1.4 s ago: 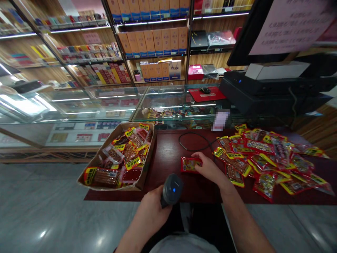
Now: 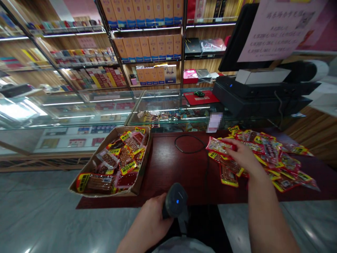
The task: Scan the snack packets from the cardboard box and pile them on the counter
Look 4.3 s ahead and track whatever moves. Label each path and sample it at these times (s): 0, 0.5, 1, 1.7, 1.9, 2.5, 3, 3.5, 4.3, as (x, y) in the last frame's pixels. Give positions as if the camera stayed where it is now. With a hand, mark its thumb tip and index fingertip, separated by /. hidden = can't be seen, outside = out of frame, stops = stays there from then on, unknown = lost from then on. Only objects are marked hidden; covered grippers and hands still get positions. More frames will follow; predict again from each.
handheld barcode scanner: (175, 200) (167, 204) (158, 207) (165, 190) (165, 188) (164, 188) (167, 188) (168, 188) (139, 200)
small red snack packet: (220, 147) (246, 148) stops
long yellow-edged snack packet: (127, 160) (127, 160) (122, 160) (184, 164) (182, 165) (185, 164) (188, 160) (268, 144) (257, 145)
right hand: (224, 148)/(220, 141) (165, 151)/(161, 147) (130, 160)/(127, 159) (195, 160)/(197, 161) (193, 162)/(196, 159) (196, 164)/(199, 157) (202, 164)/(196, 157) (261, 149)/(280, 141) (124, 162)/(125, 165)

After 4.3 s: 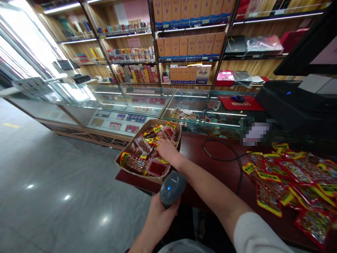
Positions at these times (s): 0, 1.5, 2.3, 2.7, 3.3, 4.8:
handheld barcode scanner: (172, 188) (195, 189) (199, 190) (201, 188) (181, 191) (193, 189)
long yellow-edged snack packet: (162, 152) (212, 172) (227, 166) (336, 168) (334, 177) (334, 177)
small red snack packet: (157, 168) (157, 168) (157, 168) (157, 168) (157, 168) (213, 170)
left hand: (180, 201)/(177, 205) (196, 201)/(196, 203) (201, 200)/(199, 203) (204, 199)/(201, 203) (184, 204)/(185, 205) (196, 200)/(196, 202)
right hand: (157, 150)/(157, 153) (230, 175)/(224, 171) (249, 176)/(242, 170) outside (161, 162)/(160, 157) (221, 173)/(217, 166)

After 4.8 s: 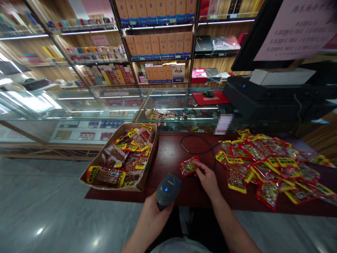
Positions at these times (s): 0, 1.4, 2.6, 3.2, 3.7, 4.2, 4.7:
handheld barcode scanner: (168, 190) (179, 194) (194, 179) (172, 179) (160, 189) (148, 191) (158, 193)
long yellow-edged snack packet: (140, 141) (140, 141) (140, 141) (140, 141) (140, 141) (140, 141) (177, 152)
left hand: (171, 202)/(172, 203) (174, 209)/(182, 202) (195, 188)/(197, 188) (173, 189)/(177, 188) (160, 201)/(164, 199) (148, 203)/(154, 200) (161, 205)/(164, 206)

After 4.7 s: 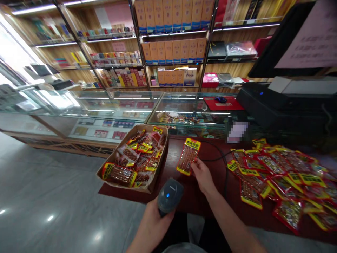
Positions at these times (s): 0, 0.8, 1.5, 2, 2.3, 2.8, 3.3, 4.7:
handheld barcode scanner: (170, 196) (183, 186) (188, 186) (190, 188) (191, 187) (194, 187) (186, 192) (189, 191)
long yellow-edged snack packet: (189, 156) (207, 163) (206, 160) (312, 165) (300, 162) (303, 160) (304, 166) hidden
left hand: (173, 209)/(175, 210) (193, 198)/(188, 202) (198, 197)/(192, 203) (200, 201)/(194, 206) (202, 201)/(195, 205) (206, 200)/(198, 205) (196, 202)/(190, 210) (197, 206)/(193, 210)
right hand: (190, 159)/(188, 157) (207, 164)/(206, 164) (208, 163)/(206, 163) (310, 166)/(324, 163) (268, 163)/(279, 156) (266, 155)/(279, 152) (267, 165)/(283, 160) unknown

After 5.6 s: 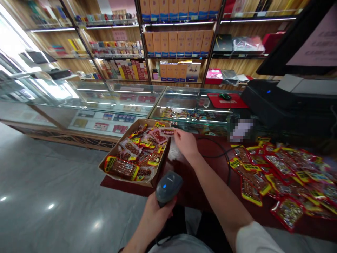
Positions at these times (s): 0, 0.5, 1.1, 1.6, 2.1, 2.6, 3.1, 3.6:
handheld barcode scanner: (168, 188) (185, 181) (180, 183) (182, 181) (186, 180) (178, 181) (176, 182) (178, 180)
small clear snack packet: (167, 131) (203, 166) stops
left hand: (177, 198)/(173, 202) (193, 193)/(188, 197) (183, 194)/(184, 192) (189, 190)/(183, 197) (195, 190)/(187, 198) (188, 191)/(179, 200) (186, 191)/(179, 203) (190, 189)/(183, 205)
right hand: (176, 134)/(173, 133) (210, 170)/(207, 165) stops

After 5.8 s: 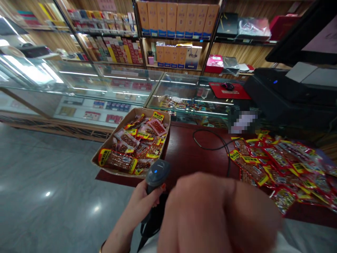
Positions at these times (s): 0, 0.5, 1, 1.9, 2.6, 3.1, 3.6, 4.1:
handheld barcode scanner: hidden (159, 181) (171, 181) (186, 185) (187, 183) (195, 172) (220, 165) (240, 177)
small red snack packet: (157, 126) (155, 126) (195, 151) (211, 153) (221, 157) (292, 155) (309, 159) (309, 159)

